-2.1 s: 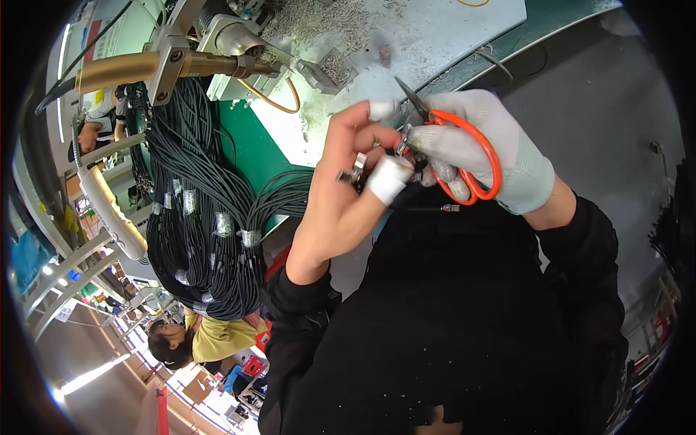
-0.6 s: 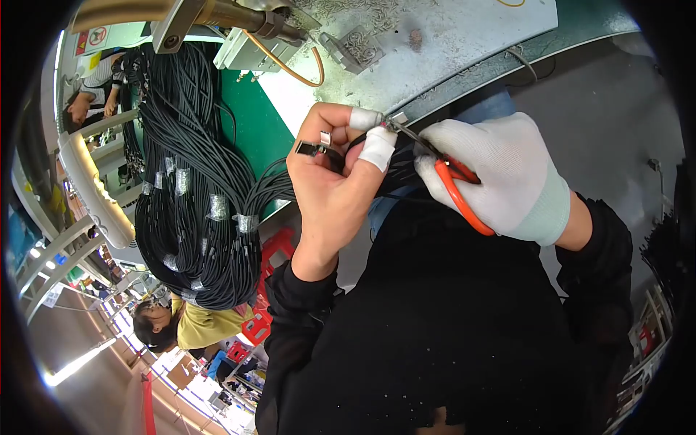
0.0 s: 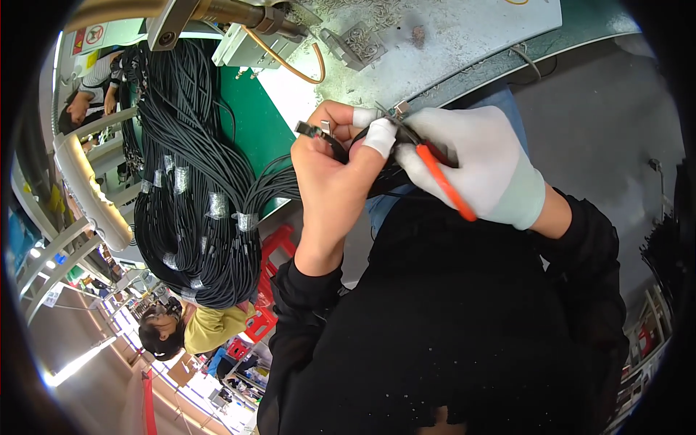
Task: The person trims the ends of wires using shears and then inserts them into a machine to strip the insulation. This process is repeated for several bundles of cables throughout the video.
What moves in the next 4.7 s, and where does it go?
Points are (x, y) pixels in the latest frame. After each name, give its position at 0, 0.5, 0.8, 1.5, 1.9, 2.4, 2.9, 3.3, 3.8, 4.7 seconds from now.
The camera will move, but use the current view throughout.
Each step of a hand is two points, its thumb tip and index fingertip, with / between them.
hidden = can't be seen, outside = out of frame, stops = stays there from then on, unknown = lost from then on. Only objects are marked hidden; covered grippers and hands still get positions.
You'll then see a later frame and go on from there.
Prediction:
orange-handled shears: (425, 156) (378, 38) (369, 22) (361, 18) (390, 32) (463, 103) (497, 164) (470, 174) (427, 133) (446, 160)
taped bundle of black cables: (274, 183) (327, 172) (314, 159) (312, 154) (310, 167) (290, 170) (289, 179) (280, 179) (261, 188) (272, 186)
left hand: (384, 126)/(367, 121) (322, 69)/(318, 63) (322, 63)/(320, 64) (322, 64)/(313, 56) (296, 88)/(298, 79) (404, 145)/(404, 125) (410, 161)/(420, 145) (395, 177)/(406, 173) (379, 140)/(363, 130) (391, 126)/(373, 114)
right hand: (413, 158)/(418, 146) (338, 34)/(372, 53) (334, 31)/(364, 49) (333, 52)/(361, 28) (358, 36)/(378, 50) (434, 118)/(437, 107) (457, 152)/(462, 174) (430, 162)/(438, 196) (424, 135)/(425, 112) (427, 158)/(425, 135)

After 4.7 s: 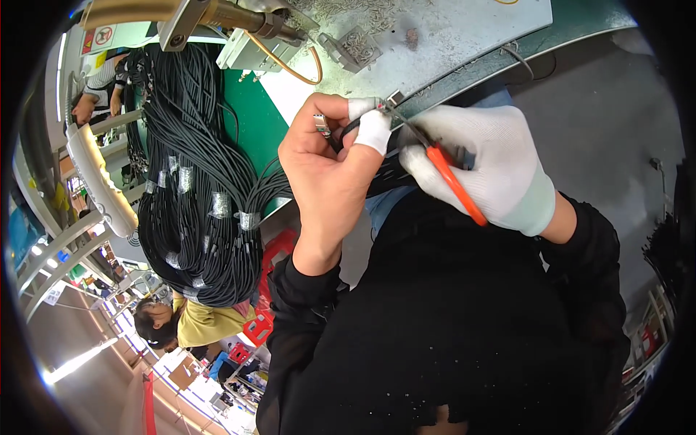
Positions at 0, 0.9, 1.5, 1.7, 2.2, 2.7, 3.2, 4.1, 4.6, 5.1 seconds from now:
orange-handled shears: (436, 157) (362, 33) (358, 26) (359, 27) (385, 35) (460, 170) (479, 139) (417, 183) (445, 135) (425, 160)
taped bundle of black cables: (271, 183) (317, 171) (307, 162) (307, 161) (309, 166) (245, 200) (245, 204) (246, 202) (244, 208) (245, 203)
left hand: (383, 125)/(366, 114) (314, 67)/(314, 60) (317, 76)/(317, 65) (317, 72)/(315, 65) (319, 94)/(311, 88) (358, 184)/(352, 163) (357, 180)/(352, 165) (356, 148)/(335, 142) (354, 150)/(327, 147) (358, 145)/(331, 144)
right hand: (418, 155)/(415, 133) (335, 36)/(361, 41) (329, 38)/(364, 61) (330, 40)/(364, 62) (358, 53)/(368, 65) (436, 208)/(445, 216) (446, 169)/(447, 179) (391, 205)/(413, 185) (414, 151)/(438, 161) (407, 158)/(408, 139)

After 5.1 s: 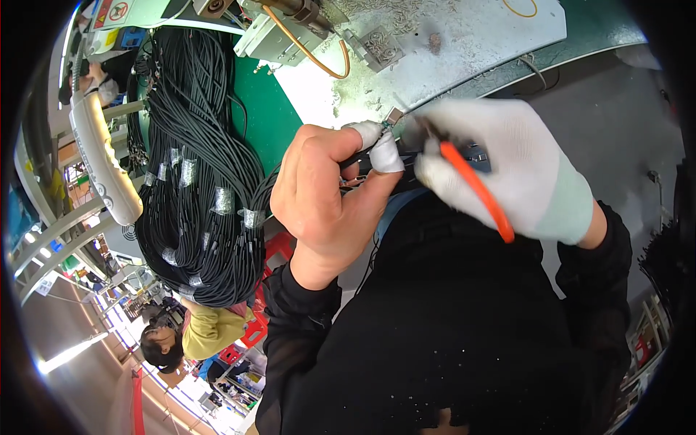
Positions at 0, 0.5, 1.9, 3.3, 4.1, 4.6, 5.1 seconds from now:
orange-handled shears: (455, 161) (450, 182) (485, 160) (468, 145) (446, 151) (444, 55) (385, 31)
taped bundle of black cables: (262, 195) (268, 191) (298, 173) (282, 181) (286, 187) (337, 177) (320, 165)
left hand: (384, 143)/(361, 137) (389, 146)/(368, 139) (424, 152)/(422, 124) (411, 125)/(392, 116) (413, 133)/(392, 122) (349, 84)/(343, 81) (338, 73)/(337, 66)
right hand: (437, 157)/(438, 139) (442, 185)/(448, 167) (466, 139)/(477, 125) (454, 120)/(450, 93) (429, 137)/(432, 116) (414, 58)/(425, 72) (359, 41)/(379, 55)

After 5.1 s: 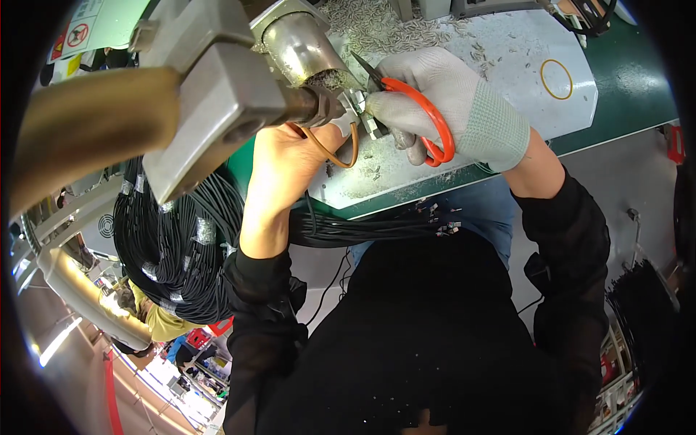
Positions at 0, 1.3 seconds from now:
orange-handled shears: (406, 96) (535, 82)
taped bundle of black cables: (310, 227) (257, 260)
left hand: (339, 125)/(339, 114) (277, 302)/(267, 281)
right hand: (373, 107)/(392, 121) (536, 72)/(544, 28)

